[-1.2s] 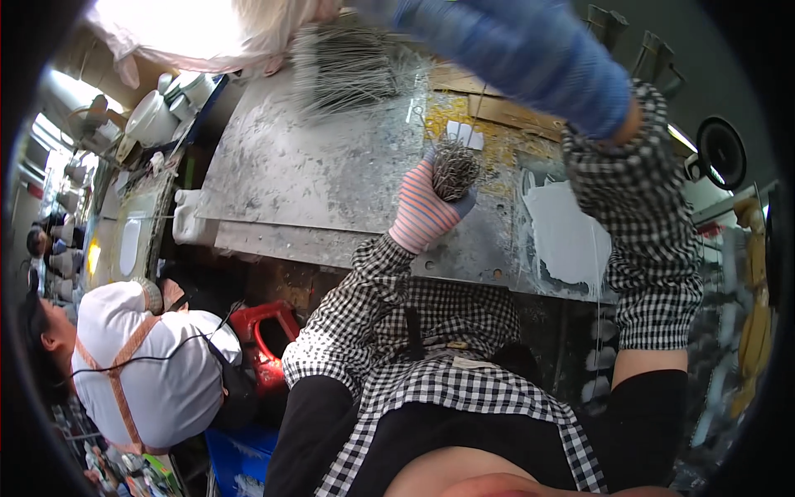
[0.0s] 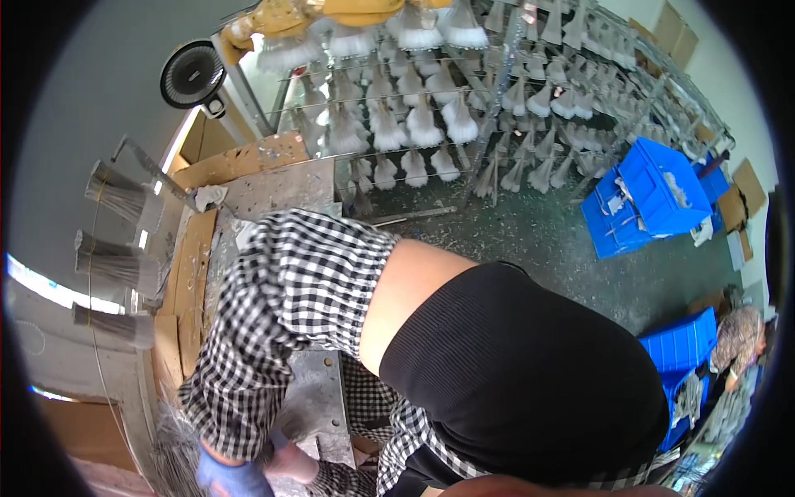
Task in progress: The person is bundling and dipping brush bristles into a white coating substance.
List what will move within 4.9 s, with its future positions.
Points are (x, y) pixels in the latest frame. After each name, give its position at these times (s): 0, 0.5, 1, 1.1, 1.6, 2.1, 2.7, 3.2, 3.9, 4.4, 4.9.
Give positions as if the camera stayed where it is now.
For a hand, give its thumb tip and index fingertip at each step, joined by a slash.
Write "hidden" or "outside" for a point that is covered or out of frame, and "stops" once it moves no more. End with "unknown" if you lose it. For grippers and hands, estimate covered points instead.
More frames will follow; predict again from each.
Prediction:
bundle of grey brush bristles: hidden (258, 446) (301, 394) (303, 403) (311, 390) (321, 401) (328, 471) (333, 424) (332, 410) (340, 396) (336, 407)
left hand: (213, 437)/(211, 449) (278, 397)/(261, 394) (326, 408)/(272, 399) (328, 411)/(273, 407) (341, 400)/(285, 404) (366, 388)/(353, 390) (364, 486)/(360, 484) (377, 424)/(377, 423) (378, 397)/(369, 393) (370, 399)/(368, 382) (401, 384)/(380, 377)
right hand: outside/(205, 484) (313, 439)/(254, 408) (308, 441)/(295, 441) (303, 446)/(285, 445) (341, 402)/(322, 413) (364, 398)/(361, 398) (352, 338)/(339, 333) (365, 396)/(367, 395) (376, 413)/(357, 402) (388, 408)/(372, 400) (400, 398)/(361, 397)

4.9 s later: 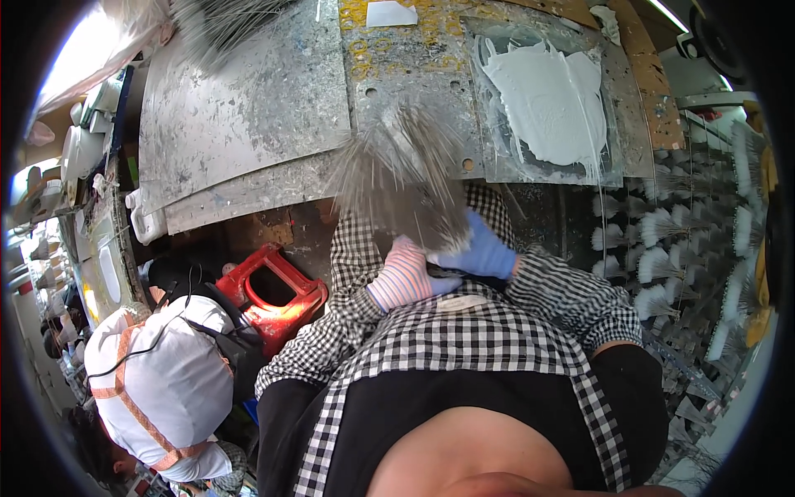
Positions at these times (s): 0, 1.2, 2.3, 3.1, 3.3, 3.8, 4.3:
bundle of grey brush bristles: (410, 180) (428, 77) hidden (432, 110) (433, 73) (406, 65) (420, 55)
left hand: (457, 273)/(452, 236) (471, 85)/(440, 37) (451, 106)/(445, 52) (495, 130)/(465, 79) (529, 115)/(525, 27) (458, 48)/(438, 27) (466, 50)/(452, 29)
right hand: (431, 267)/(428, 214) (390, 141)/(410, 80) (281, 154)/(255, 86) (408, 196)/(388, 143) (428, 206)/(389, 145) (389, 141)/(417, 92) (391, 120)/(397, 65)

